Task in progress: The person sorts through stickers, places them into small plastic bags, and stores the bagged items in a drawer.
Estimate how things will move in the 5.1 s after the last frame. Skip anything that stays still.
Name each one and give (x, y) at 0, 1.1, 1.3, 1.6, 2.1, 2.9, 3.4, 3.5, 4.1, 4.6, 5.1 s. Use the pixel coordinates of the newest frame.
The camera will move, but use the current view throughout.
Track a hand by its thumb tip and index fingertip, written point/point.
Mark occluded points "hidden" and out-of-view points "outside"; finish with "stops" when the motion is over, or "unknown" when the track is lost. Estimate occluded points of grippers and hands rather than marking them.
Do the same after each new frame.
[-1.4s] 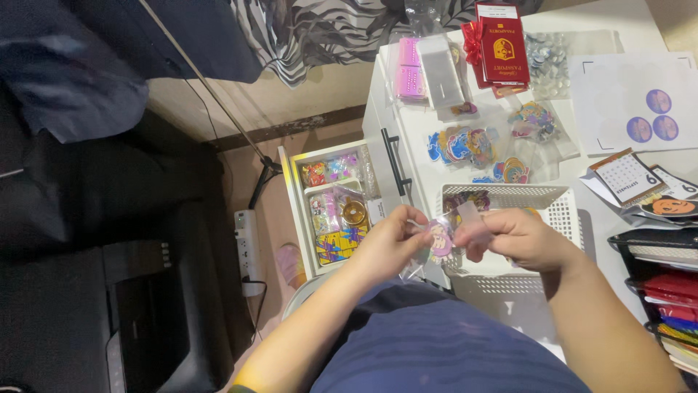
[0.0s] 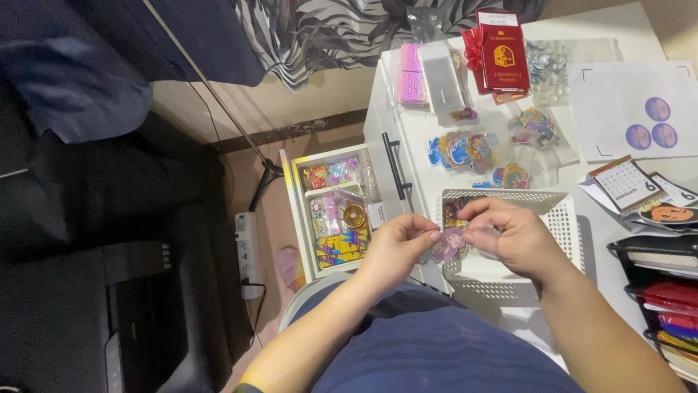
small clear plastic bag with pink character sticker: (450, 242) (453, 234) (455, 234) (453, 230) (457, 232) (455, 229) (452, 230) (453, 229) (462, 235) (467, 228) (473, 233)
left hand: (439, 237)/(438, 232) (436, 246)/(434, 220) (438, 246)/(439, 222) (445, 245)/(446, 215) (448, 241)/(449, 223) (451, 239)/(451, 224) (451, 239)/(448, 223) (450, 240)/(447, 224) (439, 241)/(447, 219) (442, 235)/(444, 222) (446, 241)/(451, 224)
right hand: (464, 239)/(468, 237) (476, 243)/(465, 238) (475, 242)/(469, 237) (474, 241)/(465, 234) (469, 243)/(462, 244) (469, 244)/(467, 235) (469, 241)/(462, 233) (466, 244)/(462, 234) (477, 250)/(475, 244) (492, 236)/(489, 228) (486, 238)/(492, 228)

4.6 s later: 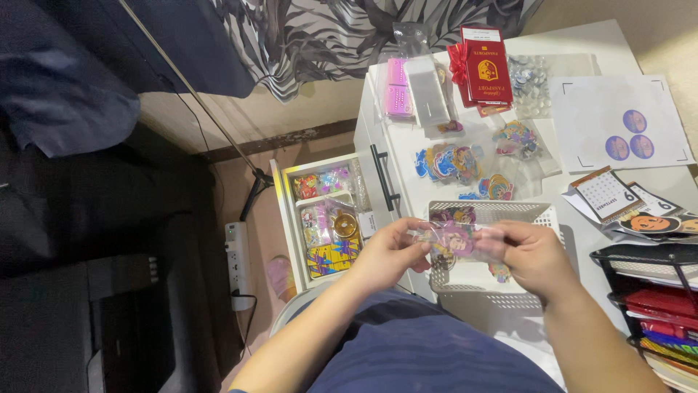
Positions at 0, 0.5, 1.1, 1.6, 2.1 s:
small clear plastic bag with pink character sticker: (454, 239) (460, 244) (455, 249) (461, 241) (449, 256)
left hand: (430, 247)/(432, 234) (434, 252)/(439, 235) (433, 259)/(447, 239) (439, 258)/(440, 217) (439, 266)/(438, 220)
right hand: (478, 246)/(476, 239) (473, 250)/(478, 239) (469, 248)/(469, 245) (464, 235)/(466, 233) (461, 262)/(478, 240)

